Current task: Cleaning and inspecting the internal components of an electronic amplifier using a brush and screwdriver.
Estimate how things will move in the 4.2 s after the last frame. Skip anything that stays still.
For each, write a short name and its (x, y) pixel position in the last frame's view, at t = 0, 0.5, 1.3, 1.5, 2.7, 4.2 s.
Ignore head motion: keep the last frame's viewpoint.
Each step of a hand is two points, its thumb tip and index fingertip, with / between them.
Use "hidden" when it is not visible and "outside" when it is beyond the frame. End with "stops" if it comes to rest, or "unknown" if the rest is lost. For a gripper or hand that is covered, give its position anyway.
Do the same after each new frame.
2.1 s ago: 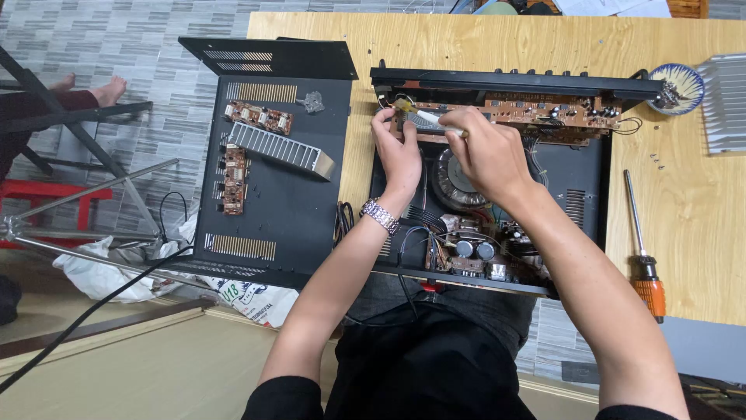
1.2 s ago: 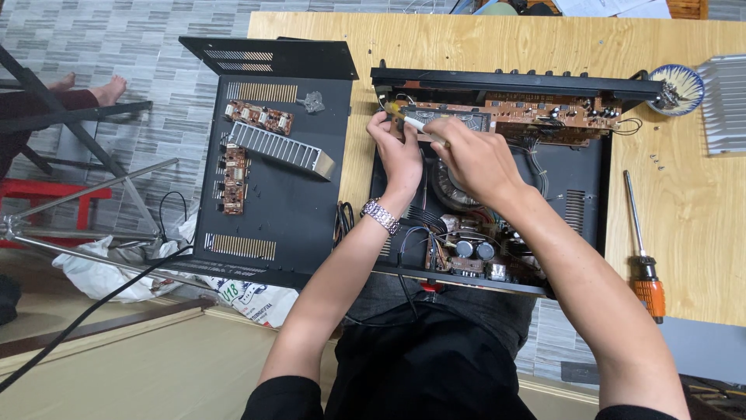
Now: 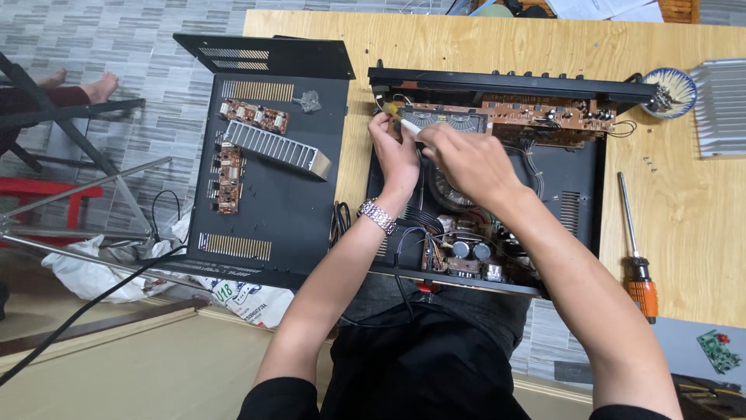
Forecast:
white-handled brush: (414, 128) (429, 119) (415, 119) (428, 114) (428, 120) (389, 162)
left hand: (407, 127)/(387, 116) (408, 124)/(388, 115) (408, 125)/(389, 117) (408, 125)/(389, 116) (367, 110)/(384, 115) (360, 112)/(378, 117)
right hand: (426, 147)/(423, 134) (440, 139)/(439, 125) (439, 133)/(431, 122) (450, 125)/(442, 115) (457, 116)/(444, 112) (391, 186)/(398, 184)

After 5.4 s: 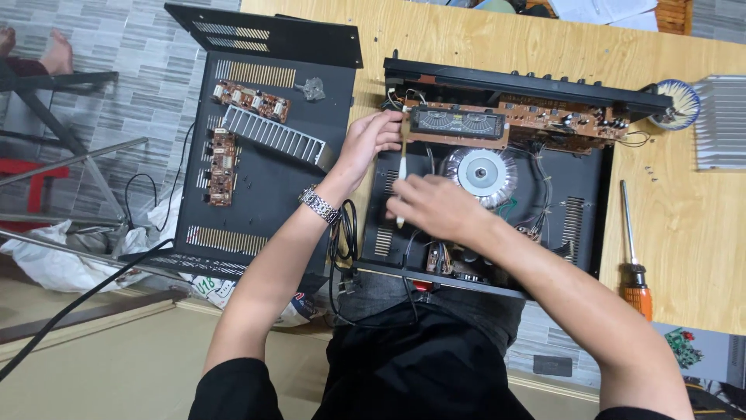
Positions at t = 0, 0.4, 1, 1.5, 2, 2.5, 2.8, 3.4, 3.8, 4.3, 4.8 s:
white-handled brush: (402, 169) (407, 157) (407, 158) (405, 162) (405, 170) (402, 177) (408, 172) (429, 159) (493, 125) (469, 132) (467, 125)
left hand: (389, 111)/(402, 114) (391, 113)/(402, 113) (392, 115)/(406, 115) (396, 118)/(403, 115) (394, 117)/(404, 115) (391, 115)/(403, 114) (391, 115)/(402, 115) (403, 139)/(404, 119) (406, 134)/(406, 115) (396, 132)/(398, 115) (400, 132)/(399, 115)
right hand: (391, 211)/(396, 204) (398, 197)/(403, 188) (398, 199)/(403, 193) (395, 203)/(401, 196) (394, 214)/(403, 206) (393, 218)/(398, 208) (392, 218)/(402, 209) (430, 181)/(429, 172) (529, 111)/(514, 119) (493, 133)/(494, 127) (494, 141)/(494, 140)

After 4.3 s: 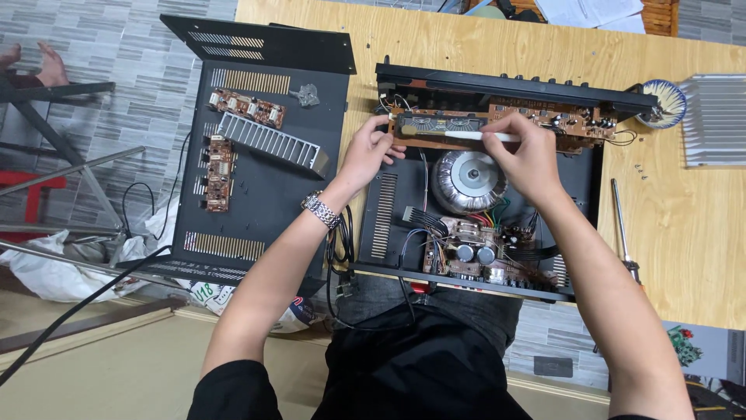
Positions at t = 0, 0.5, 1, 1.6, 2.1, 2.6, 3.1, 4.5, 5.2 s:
white-handled brush: (460, 134) (458, 128) (445, 137) (444, 151) (463, 130) (459, 140) (466, 147) (463, 148) (485, 117)
brown circuit board with display: (442, 127) (440, 128) (439, 128) (439, 127) (439, 128) (440, 128) (439, 125) (435, 124) (427, 126)
left hand: (390, 136)/(391, 119) (393, 135)/(392, 119) (393, 135)/(391, 119) (391, 135)/(391, 119) (392, 133)/(391, 119) (393, 134)/(391, 120) (391, 131)/(389, 117) (385, 130)/(386, 115) (373, 126)/(376, 110)
right hand: (484, 135)/(484, 129) (485, 142)/(485, 141) (465, 158)/(469, 154) (467, 163)/(472, 160) (491, 146)/(493, 142) (485, 149)/(486, 148) (491, 146)/(494, 143) (487, 145)/(495, 158) (505, 130)/(509, 142)

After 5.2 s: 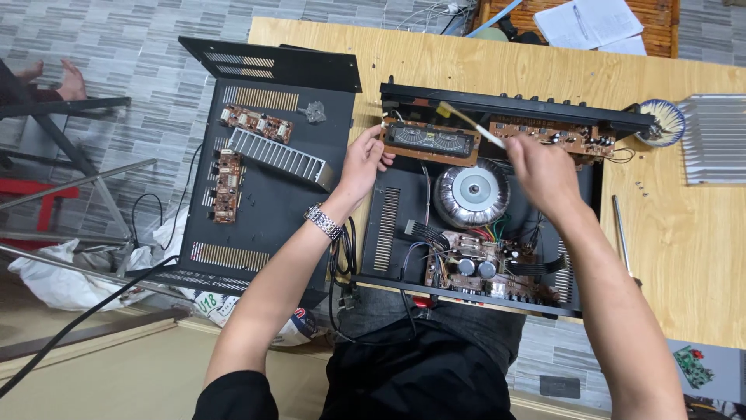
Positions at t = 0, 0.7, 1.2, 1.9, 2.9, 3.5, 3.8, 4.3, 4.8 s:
white-handled brush: (486, 133) (473, 134) (461, 132) (477, 130) (483, 135) (436, 158) (457, 156) (531, 168) (585, 211)
right hand: (506, 146)/(510, 157) (497, 143)/(506, 156) (482, 141)/(496, 151) (496, 144)/(507, 147) (510, 142)/(513, 149) (463, 164)/(472, 168) (481, 157)/(492, 163) (552, 177)/(572, 185) (600, 229)/(623, 248)

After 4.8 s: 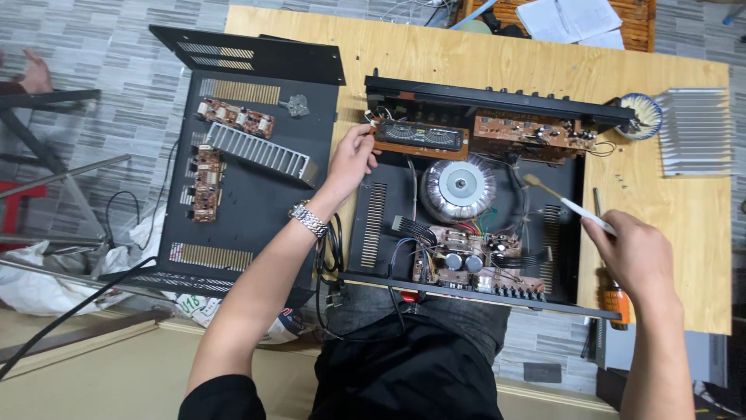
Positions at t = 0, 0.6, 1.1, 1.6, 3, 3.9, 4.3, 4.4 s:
white-handled brush: (571, 205) (585, 235) stops
orange-handled screwdriver: (607, 262) (607, 262) (609, 264) (618, 261) (625, 261) (619, 261) stops
left hand: (370, 137)/(373, 126) (376, 138)/(377, 130) (375, 146)/(374, 135) (389, 154)/(376, 140) (386, 153)/(378, 138) (375, 141)/(365, 110) stops
right hand: (586, 224)/(608, 243) (647, 276)/(647, 277) (605, 274)/(619, 280) (610, 272)/(615, 274) (616, 270)/(625, 272) (612, 266)/(634, 268) (453, 180)/(462, 151) (424, 170)/(425, 130)

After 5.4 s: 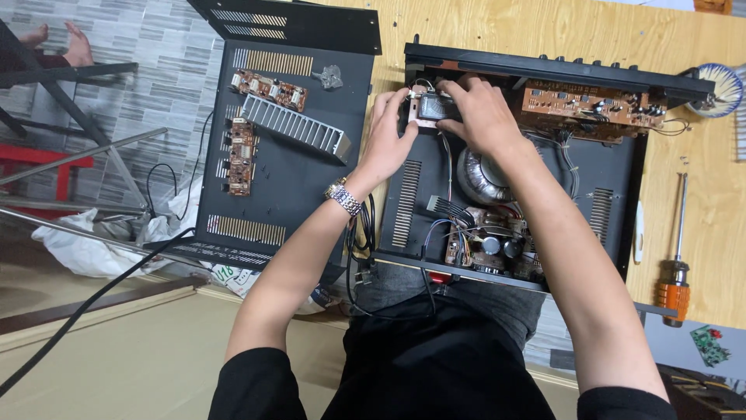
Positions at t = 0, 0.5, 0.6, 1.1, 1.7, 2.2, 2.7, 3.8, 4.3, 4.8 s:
brown circuit board with display: (452, 111) (454, 106) (453, 104) (454, 104) (456, 108) (456, 109) (450, 107) (467, 114) stops
orange-handled screwdriver: (678, 253) (678, 253) (678, 253) (678, 253) (678, 253) (678, 253) (678, 253) (678, 253) (677, 257) (733, 267)
left hand: (413, 122)/(407, 90) (409, 122)/(410, 89) (407, 121)/(410, 90) (406, 118)/(412, 90) (402, 105)/(413, 95) (408, 105)/(417, 92) (417, 114)/(410, 84) (483, 272)/(477, 239) (486, 272)/(478, 234) (473, 260)/(475, 244)
right hand: (440, 125)/(441, 85) (440, 116)/(437, 82) (441, 115)/(437, 81) (442, 116)/(440, 80) (445, 119)/(442, 84) (443, 118)/(443, 85) (435, 119)/(451, 87) (705, 238)/(725, 240) (664, 279)/(696, 281) (721, 314)/outside

